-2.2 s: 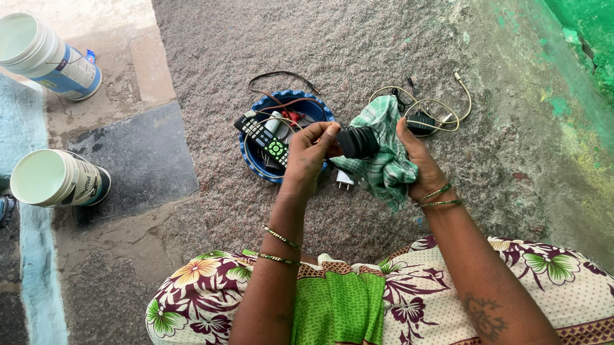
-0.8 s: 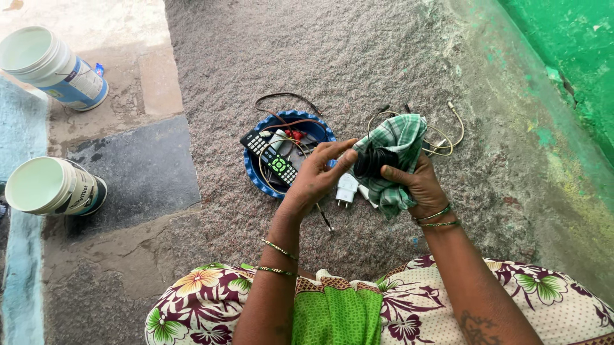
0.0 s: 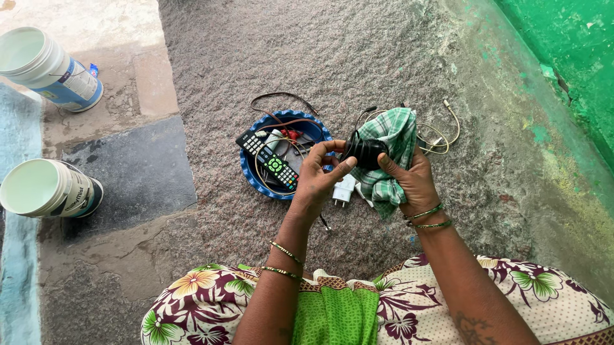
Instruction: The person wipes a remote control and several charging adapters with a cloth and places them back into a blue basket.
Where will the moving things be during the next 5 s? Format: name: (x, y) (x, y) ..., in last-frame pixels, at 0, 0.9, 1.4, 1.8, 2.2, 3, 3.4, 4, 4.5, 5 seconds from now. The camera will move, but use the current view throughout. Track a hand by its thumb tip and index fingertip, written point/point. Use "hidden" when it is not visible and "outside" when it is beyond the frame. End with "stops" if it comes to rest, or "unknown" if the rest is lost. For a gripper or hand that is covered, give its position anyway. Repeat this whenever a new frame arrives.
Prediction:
black charging adapter with cord: (365, 153) (352, 156) (355, 159) (356, 162) (355, 159) (354, 158) (350, 153) (352, 156) (359, 167) (356, 170)
green checked cloth: (391, 153) (403, 147) (388, 155) (385, 160) (396, 162) (392, 154) (398, 150) (398, 163) (392, 152) (392, 149)
left hand: (357, 163)/(347, 147) (354, 175)/(342, 142) (364, 176)/(347, 135) (367, 180)/(358, 141) (368, 176)/(361, 139) (370, 178)/(357, 137) (367, 177)/(353, 129) (370, 176)/(359, 133) (374, 186)/(369, 147) (370, 182)/(364, 161)
right hand: (382, 157)/(387, 139) (410, 140)/(416, 131) (377, 166)/(385, 138) (373, 169)/(377, 141) (398, 152)/(394, 132) (371, 170)/(376, 158) (379, 163)/(385, 155) (388, 157)/(386, 151) (375, 168)/(374, 155) (380, 163)/(383, 155)

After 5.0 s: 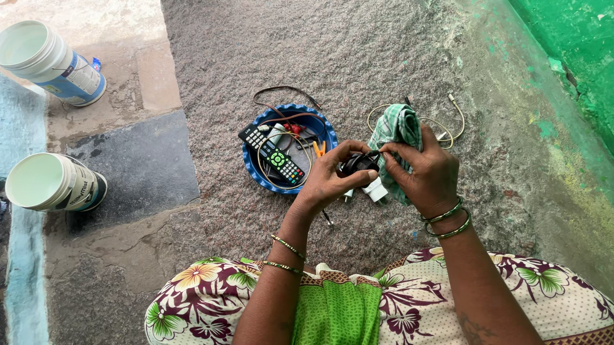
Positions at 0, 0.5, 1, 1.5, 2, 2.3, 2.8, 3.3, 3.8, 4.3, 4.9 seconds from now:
black charging adapter with cord: (359, 165) (358, 162) (353, 157) (389, 151) (399, 148) (385, 160) (357, 139) (373, 165) (346, 127) (364, 137) (344, 137)
green checked cloth: (396, 144) (386, 143) (413, 146) (406, 163) (401, 171) (402, 158) (390, 158) (407, 159) (407, 159) (425, 149) (435, 141)
left hand: (374, 177)/(367, 155) (370, 172)/(365, 149) (368, 165)/(360, 141) (354, 152)/(366, 144) (345, 139)/(348, 133) (374, 157)/(373, 131) (357, 149)/(349, 125) (355, 166)/(357, 134) (340, 140)/(332, 115) (344, 142)/(344, 119) (337, 142)/(329, 116)
right hand: (383, 158)/(387, 149) (378, 168)/(383, 159) (399, 159)/(403, 153) (395, 157)/(390, 147) (419, 143)/(404, 145) (396, 167)/(392, 153) (381, 167)/(392, 118) (395, 158)/(392, 123) (429, 173)/(417, 121) (432, 159)/(422, 127) (425, 143)/(427, 137)

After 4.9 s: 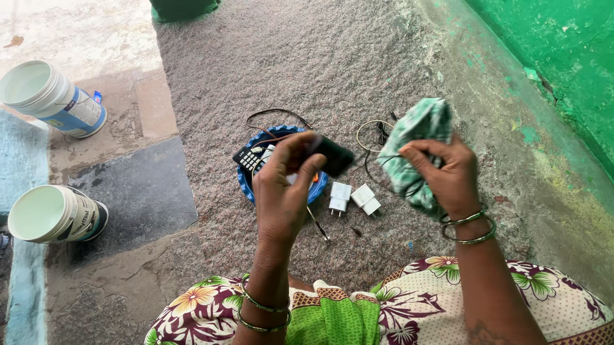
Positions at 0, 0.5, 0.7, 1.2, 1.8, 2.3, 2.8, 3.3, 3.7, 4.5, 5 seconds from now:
black charging adapter with cord: (329, 155) (287, 138) (299, 152) (265, 133) (352, 155) (339, 173) (345, 179) (355, 171) (346, 174) (306, 157) (351, 169)
green checked cloth: (416, 153) (519, 128) (555, 135) (554, 158) (550, 129) (355, 163) (372, 177) (378, 189) (361, 193) (354, 205) (375, 186)
left hand: (321, 161)/(312, 137) (262, 143)/(277, 137) (291, 154)/(286, 140) (252, 143)/(258, 136) (347, 163)/(340, 144) (354, 175)/(354, 168) (351, 174)/(352, 172) (339, 159)/(347, 145) (344, 164)/(334, 152) (295, 148)/(307, 142) (346, 165)/(348, 151)
right hand: (406, 155)/(408, 150) (494, 132)/(509, 126) (532, 140)/(541, 130) (547, 138)/(560, 142) (532, 119)/(580, 101) (356, 181)/(348, 153) (362, 190)/(360, 148) (380, 164)/(371, 143) (363, 173)/(357, 154) (352, 189)/(342, 171) (370, 169)/(372, 143)

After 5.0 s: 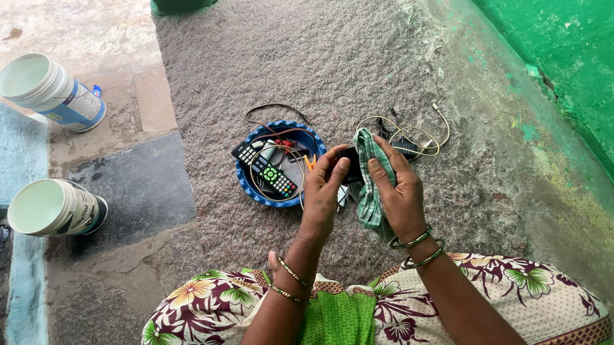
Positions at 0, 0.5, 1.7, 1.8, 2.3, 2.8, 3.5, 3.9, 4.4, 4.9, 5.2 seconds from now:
black charging adapter with cord: (349, 165) (306, 154) (331, 189) (323, 188) (327, 186) (333, 184) (312, 177) (341, 185) (343, 179) (308, 174) (269, 176)
green checked cloth: (372, 182) (340, 182) (348, 198) (340, 203) (345, 202) (346, 199) (401, 165) (371, 189) (375, 196) (388, 168) (411, 157)
left hand: (344, 160)/(346, 147) (297, 150)/(298, 138) (327, 155)/(339, 144) (319, 152)/(329, 142) (316, 157)/(323, 161) (316, 150)/(318, 156) (320, 153)/(325, 154) (356, 173)/(349, 155) (362, 182)/(353, 169) (337, 172)/(328, 163) (288, 158)/(278, 149)
right hand: (368, 164)/(371, 139) (339, 192)/(334, 164) (340, 188)/(339, 167) (335, 193)/(334, 171) (337, 192)/(338, 172) (341, 186)/(345, 163) (418, 142)/(408, 129) (371, 177)/(363, 146) (361, 195)/(356, 168) (376, 175)/(380, 148) (402, 160)/(409, 136)

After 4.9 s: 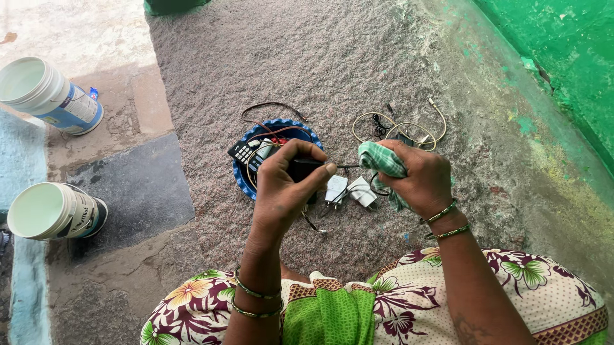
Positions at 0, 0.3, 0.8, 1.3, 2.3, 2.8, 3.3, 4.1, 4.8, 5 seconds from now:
black charging adapter with cord: (303, 172) (263, 174) (254, 169) (336, 180) (272, 167) (234, 159) (263, 171) (327, 184) (293, 166) (273, 162)
green checked cloth: (384, 165) (407, 153) (404, 157) (377, 175) (375, 194) (383, 200) (381, 194) (379, 188) (378, 188) (411, 169)
left hand: (331, 169)/(322, 161) (281, 156)/(272, 147) (276, 158)/(273, 147) (356, 172)/(350, 168) (338, 171)/(336, 167) (254, 136)/(248, 138) (239, 138)/(252, 137) (354, 183)/(351, 172) (309, 151)/(312, 150) (284, 146)/(289, 143)
right hand: (372, 172)/(375, 144) (398, 157)/(405, 132) (398, 160)/(402, 132) (364, 175)/(366, 147) (363, 185)/(354, 163) (368, 195)/(360, 170) (369, 188)/(363, 164) (370, 175)/(365, 153) (371, 171)/(365, 153) (419, 140)/(409, 135)

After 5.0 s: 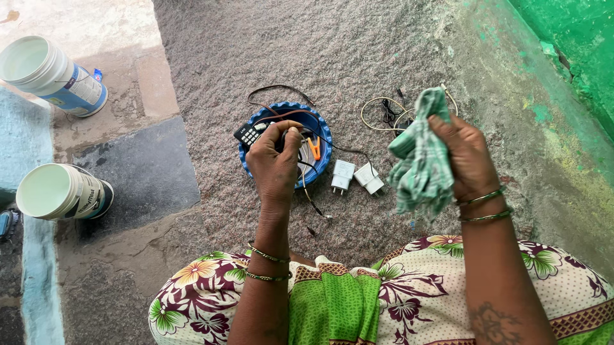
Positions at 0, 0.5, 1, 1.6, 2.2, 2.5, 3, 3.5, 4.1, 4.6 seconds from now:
black charging adapter with cord: (281, 146) (300, 178) (318, 186) (330, 194) (313, 168) (305, 156) (231, 157) (286, 185) (354, 167) (320, 152)
green checked cloth: (422, 155) (448, 145) (390, 202) (443, 146) (382, 207) (394, 210) (406, 210) (416, 188) (399, 204) (397, 202)
left hand: (293, 129)/(298, 127) (312, 138)/(322, 138) (333, 146)/(347, 152) (345, 189)/(353, 193) (367, 173)/(357, 171) (325, 138)/(325, 150) (207, 129)/(216, 130) (301, 132)/(302, 134) (389, 172)/(368, 153) (345, 135)/(345, 147)
right hand: (432, 125)/(422, 120) (483, 101)/(459, 99) (388, 157)/(358, 153) (479, 103)/(446, 92) (373, 174)/(352, 153) (374, 191)/(352, 166) (384, 201)/(361, 177) (401, 163)/(384, 141) (376, 178)/(363, 166) (376, 183)/(363, 169)

